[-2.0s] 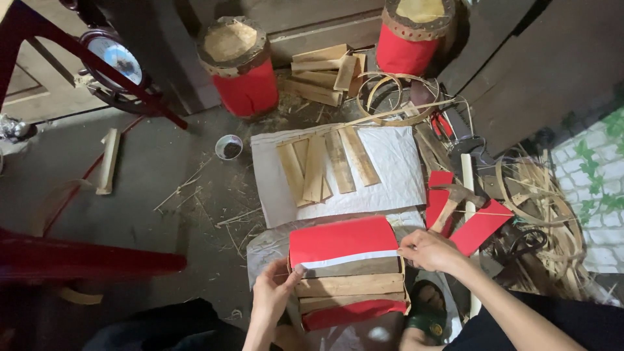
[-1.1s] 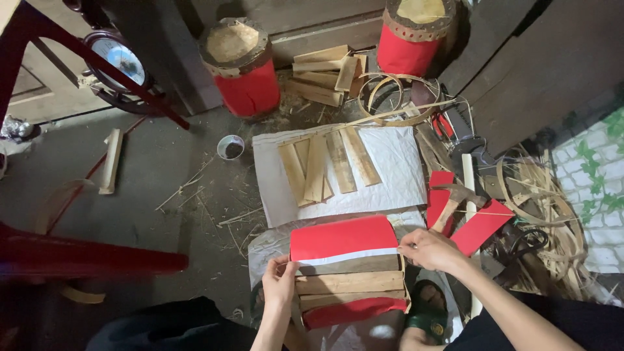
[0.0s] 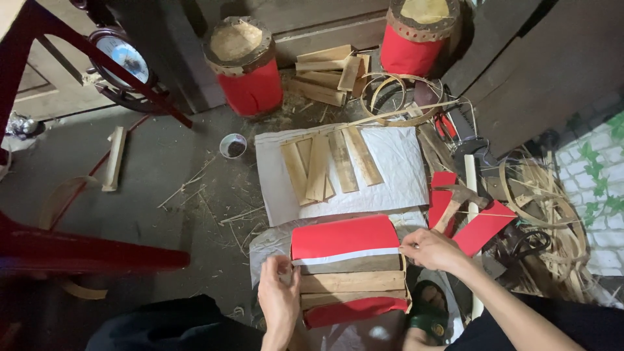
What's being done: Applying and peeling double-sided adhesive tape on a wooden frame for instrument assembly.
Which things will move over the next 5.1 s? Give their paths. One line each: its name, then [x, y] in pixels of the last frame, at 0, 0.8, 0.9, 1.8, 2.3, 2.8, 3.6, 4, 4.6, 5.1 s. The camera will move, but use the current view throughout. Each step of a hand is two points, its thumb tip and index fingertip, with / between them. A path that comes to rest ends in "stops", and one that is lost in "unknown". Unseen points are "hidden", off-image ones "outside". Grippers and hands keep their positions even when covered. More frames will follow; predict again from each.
left hand: [295, 269]/[289, 264] [298, 262]/[299, 262] [297, 261]/[298, 261] [298, 257]/[300, 256] [294, 262]/[287, 255] [297, 270]/[297, 256] [300, 265]/[297, 257] [300, 264]/[296, 257] [300, 264]/[289, 253] [300, 268]/[303, 257]

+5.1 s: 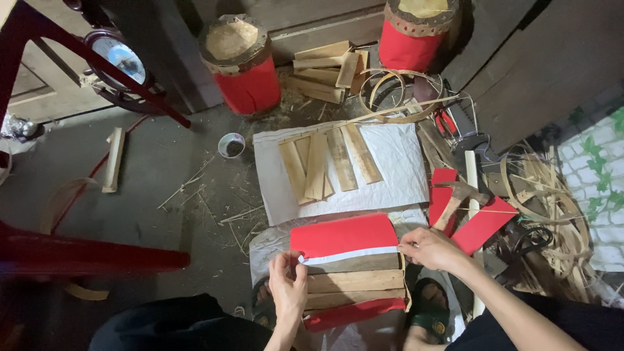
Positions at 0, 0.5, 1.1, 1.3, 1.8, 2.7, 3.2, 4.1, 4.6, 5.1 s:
white double-sided tape strip: [348, 253] [348, 254] [348, 254] [348, 253] [347, 252] [346, 253] [346, 252] [348, 252] [351, 250] [363, 249]
left hand: [298, 267]/[301, 257] [300, 271]/[307, 266] [298, 267]/[298, 261] [297, 266]/[294, 262] [299, 267]/[291, 261] [291, 256]/[288, 254] [295, 255]/[288, 254] [322, 252]/[282, 231] [352, 245]/[308, 210] [372, 253]/[335, 203]

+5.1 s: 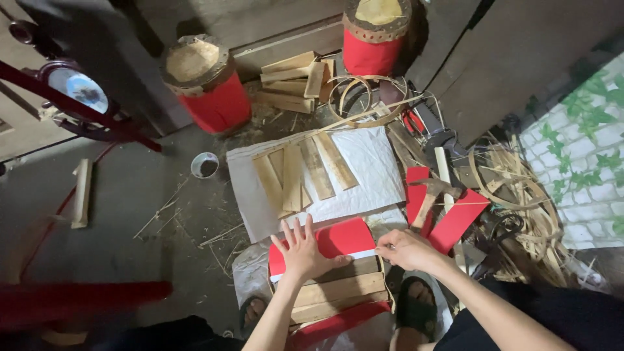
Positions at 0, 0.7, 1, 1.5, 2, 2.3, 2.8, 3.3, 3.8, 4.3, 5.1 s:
white double-sided tape strip: [341, 258] [333, 262] [330, 263] [328, 265] [330, 264] [326, 263] [325, 263] [325, 263] [329, 261] [320, 264] [332, 260]
left hand: [350, 262]/[310, 215] [378, 256]/[346, 206] [366, 240]/[342, 200] [377, 251]/[355, 216] [373, 251]/[355, 218] [276, 208]/[263, 191] [296, 271]/[264, 235] [289, 272]/[272, 235] [288, 271]/[268, 238] [274, 262]/[266, 245] [280, 273]/[271, 245]
right hand: [377, 252]/[379, 259] [376, 251]/[381, 261] [378, 251]/[382, 262] [375, 250]/[381, 260] [377, 251]/[381, 259] [377, 251]/[383, 260] [364, 252]/[391, 257] [368, 254]/[384, 262] [372, 232]/[377, 228] [347, 260]/[340, 229] [291, 307]/[291, 268]

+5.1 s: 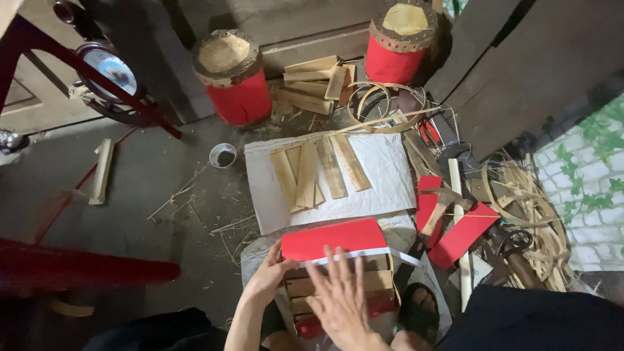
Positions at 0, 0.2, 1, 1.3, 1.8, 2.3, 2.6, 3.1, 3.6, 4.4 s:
left hand: [295, 263]/[286, 236] [302, 260]/[287, 237] [309, 260]/[280, 239] [318, 260]/[277, 236] [317, 259]/[269, 236] [314, 260]/[271, 238] [315, 258]/[270, 238] [313, 258]/[271, 238] [273, 243]/[288, 248] [263, 263]/[277, 253]
right hand: [304, 296]/[310, 258] [304, 298]/[305, 261] [354, 281]/[361, 248] [355, 278]/[364, 246] [376, 274]/[382, 244] [370, 275]/[376, 245] [367, 271]/[376, 241] [375, 270]/[379, 243] [296, 293]/[294, 257] [286, 266]/[281, 261]

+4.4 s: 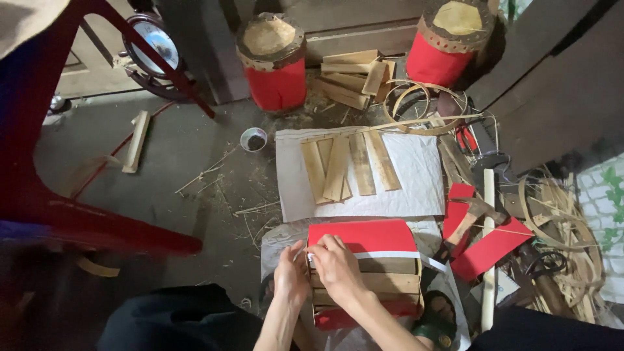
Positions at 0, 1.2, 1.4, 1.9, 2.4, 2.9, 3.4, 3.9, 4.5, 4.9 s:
white double-sided tape strip: [373, 254] [373, 255] [372, 255] [372, 255] [372, 254] [373, 254] [373, 254] [378, 253] [380, 249] [386, 250]
left hand: [288, 249]/[302, 242] [296, 250]/[304, 241] [297, 249]/[306, 241] [296, 251]/[305, 241] [301, 245]/[307, 240] [299, 258]/[302, 244] [304, 263]/[312, 248] [317, 256]/[304, 248] stops
right hand: [314, 255]/[309, 250] [312, 255]/[307, 252] [309, 255]/[311, 252] [310, 255]/[310, 255] [330, 259]/[317, 256] [326, 252]/[322, 255] [334, 251]/[328, 252] [347, 252]/[335, 251] [374, 243]/[366, 244] [383, 244]/[376, 245]

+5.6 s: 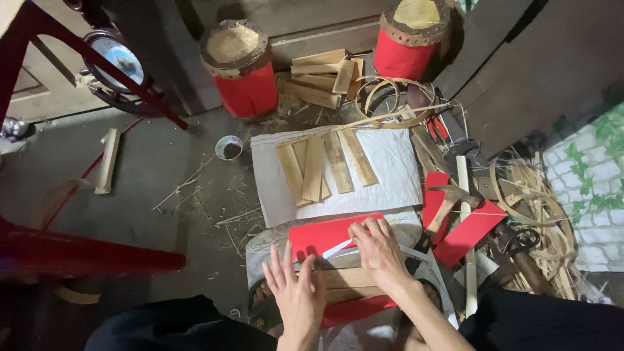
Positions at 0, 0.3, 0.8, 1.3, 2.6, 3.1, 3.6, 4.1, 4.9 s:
white double-sided tape strip: [367, 246] [367, 246] [364, 246] [362, 250] [355, 250] [355, 250] [354, 251] stops
left hand: [317, 273]/[314, 258] [328, 278]/[318, 255] [327, 270]/[320, 259] [310, 261]/[307, 257] [314, 260]/[307, 262] [313, 261]/[307, 263] [314, 261]/[306, 263] [307, 261]/[305, 259] [305, 260]/[307, 259]
right hand: [360, 237]/[355, 240] [361, 238]/[355, 240] [354, 236]/[351, 239] [309, 244]/[293, 233] [373, 275]/[376, 243] [388, 275]/[396, 243] [368, 275]/[378, 242] [329, 286]/[322, 248] [325, 285]/[320, 251]

